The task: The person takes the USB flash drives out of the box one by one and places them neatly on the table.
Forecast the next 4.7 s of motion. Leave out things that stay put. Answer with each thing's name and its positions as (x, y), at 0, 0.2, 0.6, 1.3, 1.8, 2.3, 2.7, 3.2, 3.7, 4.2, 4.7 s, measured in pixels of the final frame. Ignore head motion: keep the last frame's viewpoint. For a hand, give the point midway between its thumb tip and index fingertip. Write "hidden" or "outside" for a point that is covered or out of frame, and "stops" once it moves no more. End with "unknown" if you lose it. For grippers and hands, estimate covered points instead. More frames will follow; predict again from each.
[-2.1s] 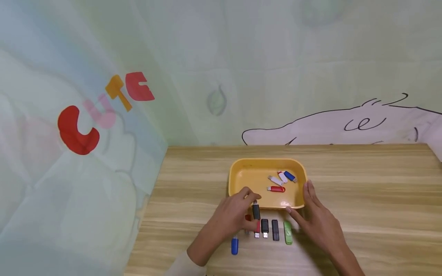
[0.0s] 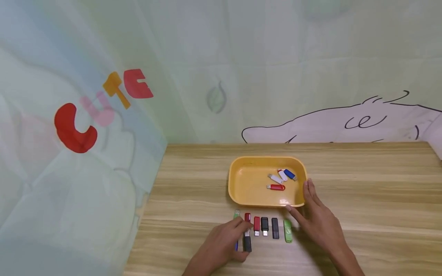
left hand: (243, 238) (244, 242) (243, 244) (242, 243) (243, 242) (244, 229) (244, 220) (247, 209) (248, 197) (252, 189) (257, 179)

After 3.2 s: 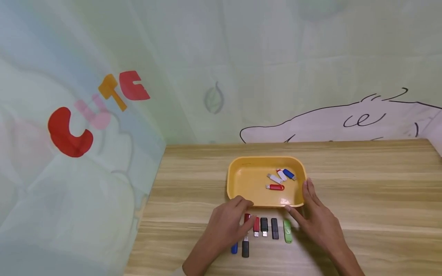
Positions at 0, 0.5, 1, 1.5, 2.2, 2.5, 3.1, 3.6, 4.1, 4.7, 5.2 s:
left hand: (245, 210) (246, 198) (251, 189) (255, 180) (259, 173) (261, 173) (265, 181) (269, 183) (269, 179) (268, 180) (265, 179)

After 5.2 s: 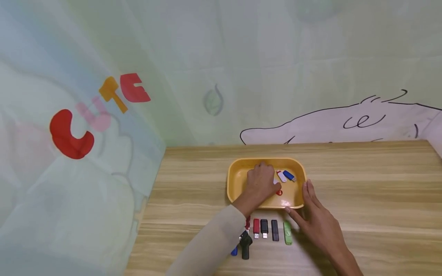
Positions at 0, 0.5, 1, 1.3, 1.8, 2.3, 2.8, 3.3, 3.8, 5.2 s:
white USB flash drive: (275, 181) (272, 181) (269, 183) (267, 186) (267, 189) (265, 192) (264, 196) (262, 200) (262, 207) (264, 225)
left hand: (265, 180) (264, 180) (262, 183) (261, 184) (262, 188) (258, 190) (259, 195) (257, 200) (258, 206) (259, 223)

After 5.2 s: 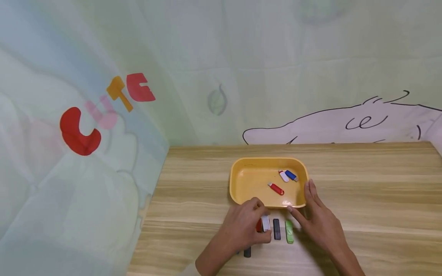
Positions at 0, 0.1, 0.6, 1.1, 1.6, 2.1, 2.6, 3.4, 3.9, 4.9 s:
white USB flash drive: (266, 222) (266, 225) (263, 232) (262, 240) (261, 248) (259, 253) stops
left hand: (260, 221) (260, 223) (258, 231) (258, 238) (256, 247) (256, 253) (255, 250) (255, 252) (254, 251) (256, 240)

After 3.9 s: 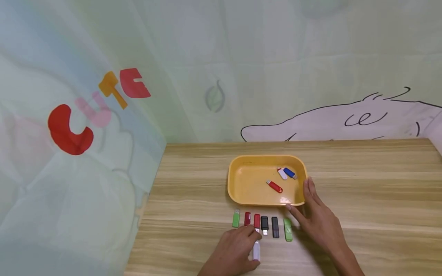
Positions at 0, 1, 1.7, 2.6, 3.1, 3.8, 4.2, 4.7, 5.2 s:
left hand: (253, 250) (255, 239) (252, 215) (253, 188) (256, 184) (263, 181) (265, 185) (267, 188) (270, 187)

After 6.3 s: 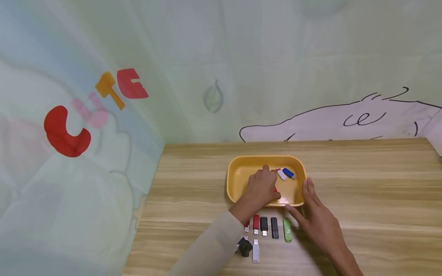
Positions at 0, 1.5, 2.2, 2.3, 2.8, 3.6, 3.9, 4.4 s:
red USB flash drive with loop end: (276, 189) (272, 193) (270, 198) (270, 200) (271, 204) (267, 219) (268, 226) (270, 239)
left hand: (266, 187) (266, 193) (265, 197) (264, 198) (264, 203) (261, 221) (262, 226) (265, 239)

